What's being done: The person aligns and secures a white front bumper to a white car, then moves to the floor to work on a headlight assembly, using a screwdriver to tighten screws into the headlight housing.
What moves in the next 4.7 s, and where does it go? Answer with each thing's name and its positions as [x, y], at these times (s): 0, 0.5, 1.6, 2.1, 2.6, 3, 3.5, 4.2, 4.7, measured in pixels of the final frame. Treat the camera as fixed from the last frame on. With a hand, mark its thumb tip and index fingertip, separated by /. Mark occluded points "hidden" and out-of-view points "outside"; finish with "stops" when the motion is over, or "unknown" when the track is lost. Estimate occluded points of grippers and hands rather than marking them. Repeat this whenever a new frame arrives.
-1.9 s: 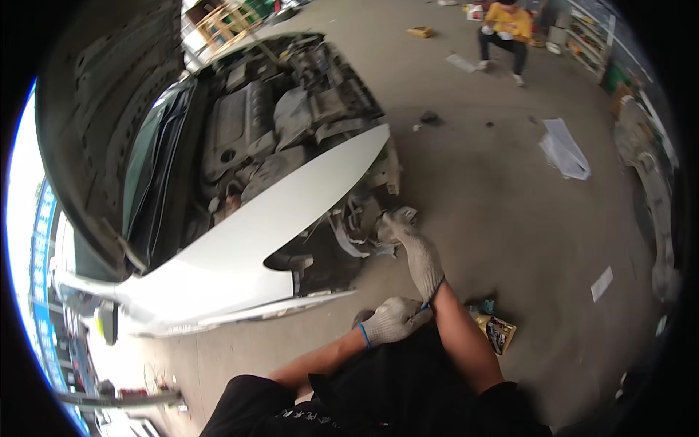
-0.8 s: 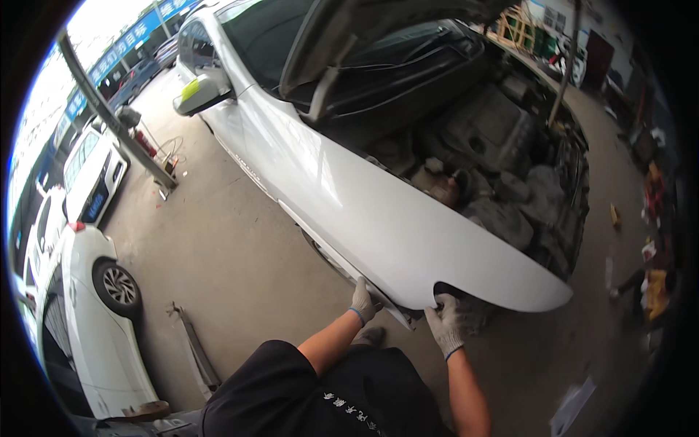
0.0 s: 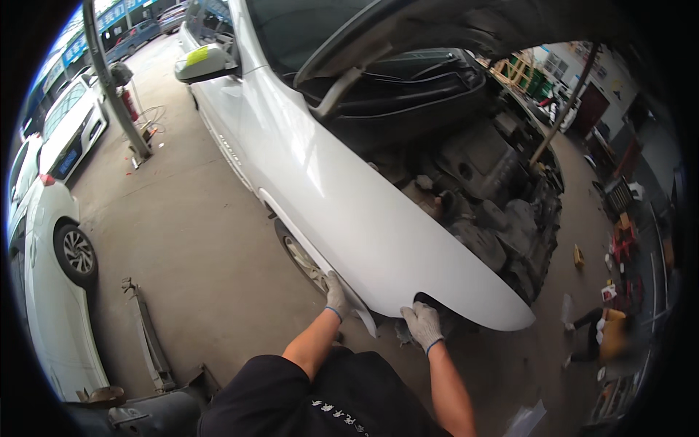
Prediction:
white wheel arch trim strip: [318, 259] [320, 264] [320, 266] [314, 262] [313, 264] [318, 265] [317, 263] [319, 272] [314, 281]
left hand: [328, 273]/[346, 276] [325, 273]/[344, 275] [318, 266]/[339, 270] [310, 257]/[327, 259] [302, 258]/[323, 269] [322, 261]/[325, 260] [328, 265]/[326, 260] [339, 308]/[340, 302] [328, 303]/[335, 305]
right hand: [402, 309]/[412, 315] [403, 310]/[409, 312] [404, 313]/[409, 311] [403, 313]/[411, 314] [404, 312]/[412, 315] [405, 313]/[410, 314] [404, 312]/[409, 311] [392, 342]/[397, 336] [340, 320]/[342, 313]

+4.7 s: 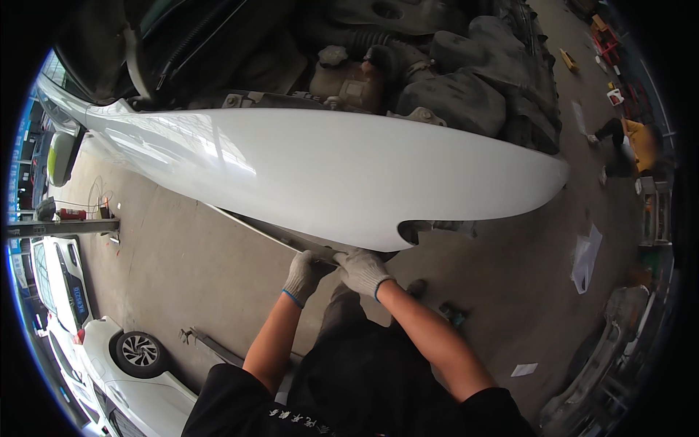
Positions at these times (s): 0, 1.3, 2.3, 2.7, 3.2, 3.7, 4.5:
white wheel arch trim strip: [289, 248] [281, 244] [272, 238] [272, 210] [285, 201] [295, 220] [304, 206]
left hand: [321, 257]/[330, 251] [276, 225]/[277, 218] [258, 220]/[246, 214] [335, 247]/[322, 241] [349, 248]/[341, 229] [361, 264]/[354, 242] [465, 132]/[463, 94]
right hand: [341, 269]/[341, 258] [343, 268]/[345, 263] [347, 271]/[348, 267] [365, 266]/[366, 251] [451, 274]/[454, 267] [473, 325]/[464, 325] [390, 360]/[383, 363]

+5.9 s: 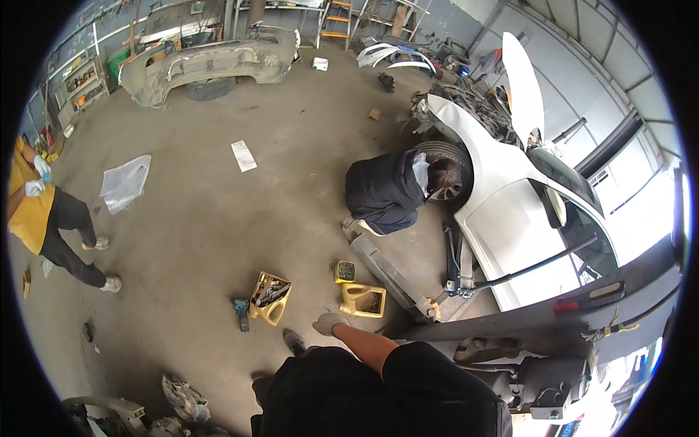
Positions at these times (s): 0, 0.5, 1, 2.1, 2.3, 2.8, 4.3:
flat metal pry tool: hidden hidden hidden [221, 425] outside outside outside
right hand: [314, 323]/[323, 323] [297, 329]/[302, 325] [258, 306]/[259, 298] [208, 402]/[205, 405] outside outside outside

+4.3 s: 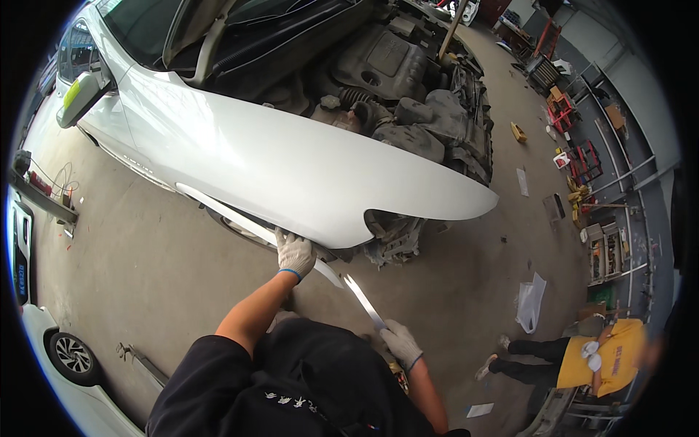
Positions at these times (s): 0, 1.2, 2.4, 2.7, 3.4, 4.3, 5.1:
flat metal pry tool: [367, 306] [336, 268] [336, 266] [337, 267] [330, 258] [328, 251] [323, 249]
right hand: [383, 331]/[379, 327] [344, 288]/[349, 283] [347, 292]/[349, 274] [352, 287]/[352, 276] [340, 280]/[346, 275] [339, 270]/[343, 269] [332, 255]/[338, 259]

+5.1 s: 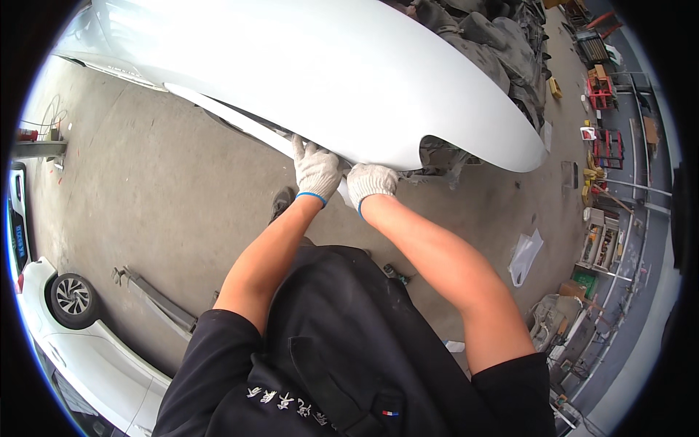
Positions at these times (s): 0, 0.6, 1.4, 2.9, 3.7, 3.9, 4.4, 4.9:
white wheel arch trim strip: [270, 137] [271, 138] [271, 138] [269, 134] [275, 146] [280, 141] [342, 162] [342, 162]
flat metal pry tool: [346, 164] [348, 165] hidden hidden [375, 214] [378, 217] [397, 217] [349, 307]
left hand: [338, 162]/[333, 154] [337, 161]/[334, 156] [342, 159]/[333, 142] [346, 158]/[334, 145] [332, 165]/[329, 163] [344, 180]/[342, 177] [375, 238]/[380, 231] [390, 244]/[394, 237]
right hand: [358, 173]/[362, 178] [361, 179]/[365, 177] [356, 182]/[362, 182] [354, 172]/[360, 170] [388, 224]/[390, 220] [391, 226]/[392, 222] [388, 232]/[395, 222] [411, 296]/[408, 295]

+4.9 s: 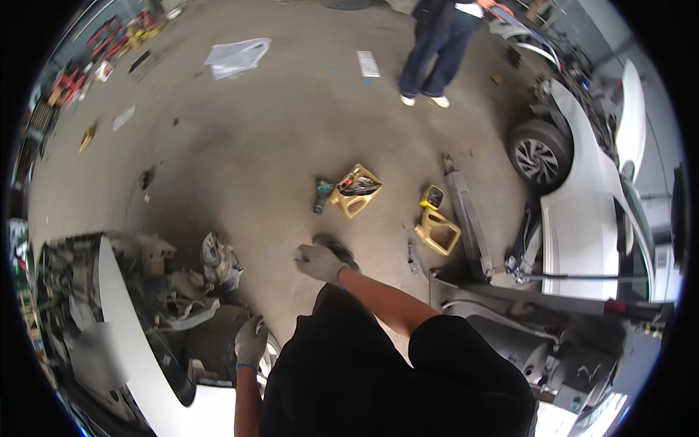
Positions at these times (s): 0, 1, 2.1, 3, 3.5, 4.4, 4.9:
flat metal pry tool: [340, 318] [458, 245] [417, 236] [359, 258] [334, 270] [377, 241] [395, 249]
left hand: [263, 327]/[259, 316] [310, 349]/[308, 348] [365, 355]/[358, 353] [336, 408]/[337, 404] [363, 395]/[363, 394] [239, 275]/[241, 275] [254, 152]/[254, 157]
right hand: [298, 263]/[301, 257] [452, 254]/[453, 256] [426, 245]/[429, 246] [368, 263]/[366, 259] [343, 274]/[346, 270] [381, 256]/[382, 258] [390, 260]/[388, 266]

